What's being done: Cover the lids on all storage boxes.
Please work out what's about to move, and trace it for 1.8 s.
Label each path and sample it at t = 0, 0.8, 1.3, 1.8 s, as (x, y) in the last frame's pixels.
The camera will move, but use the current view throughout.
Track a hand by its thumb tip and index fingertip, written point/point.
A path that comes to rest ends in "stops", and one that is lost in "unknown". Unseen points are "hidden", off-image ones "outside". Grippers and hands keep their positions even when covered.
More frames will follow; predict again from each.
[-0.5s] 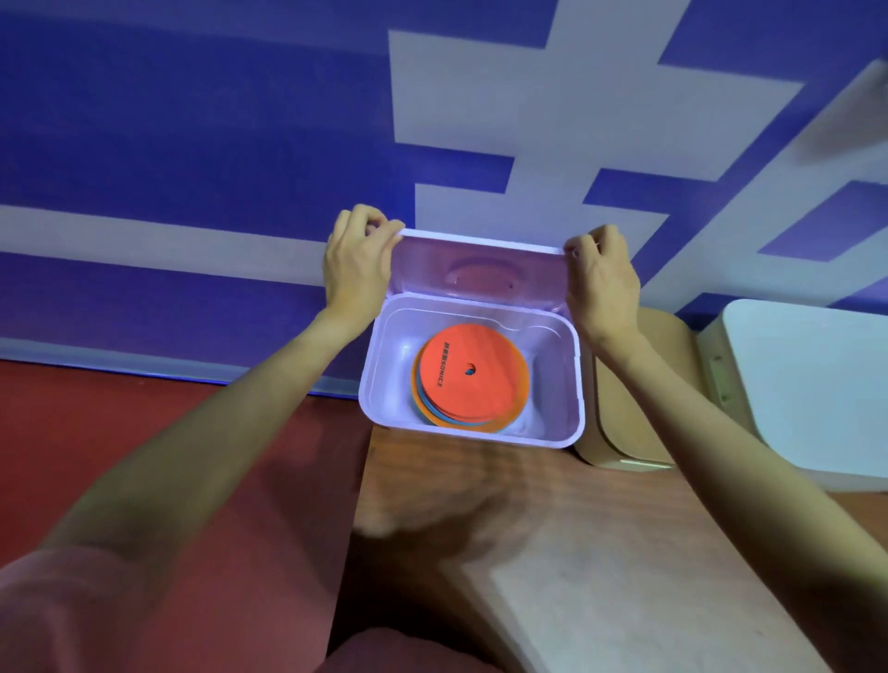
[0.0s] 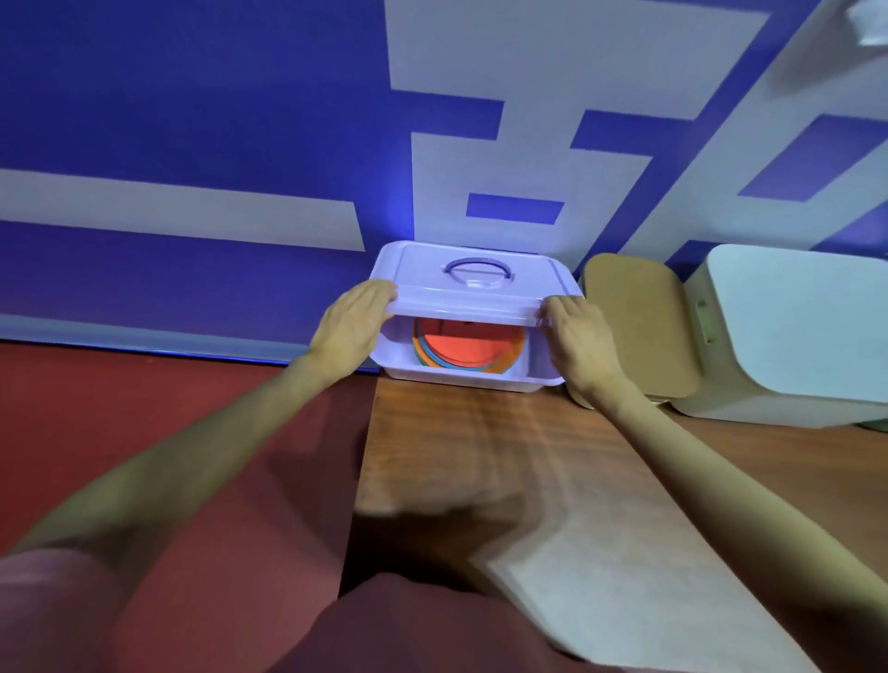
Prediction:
purple storage box lid with handle: (477, 280) (472, 304) (472, 314) (473, 315)
left hand: (376, 314)/(388, 294) (371, 349)/(387, 335) (380, 367)/(386, 347) (400, 363)/(392, 299)
right hand: (556, 328)/(553, 327) (549, 378)/(539, 353) (545, 379)/(535, 361) (517, 373)/(533, 348)

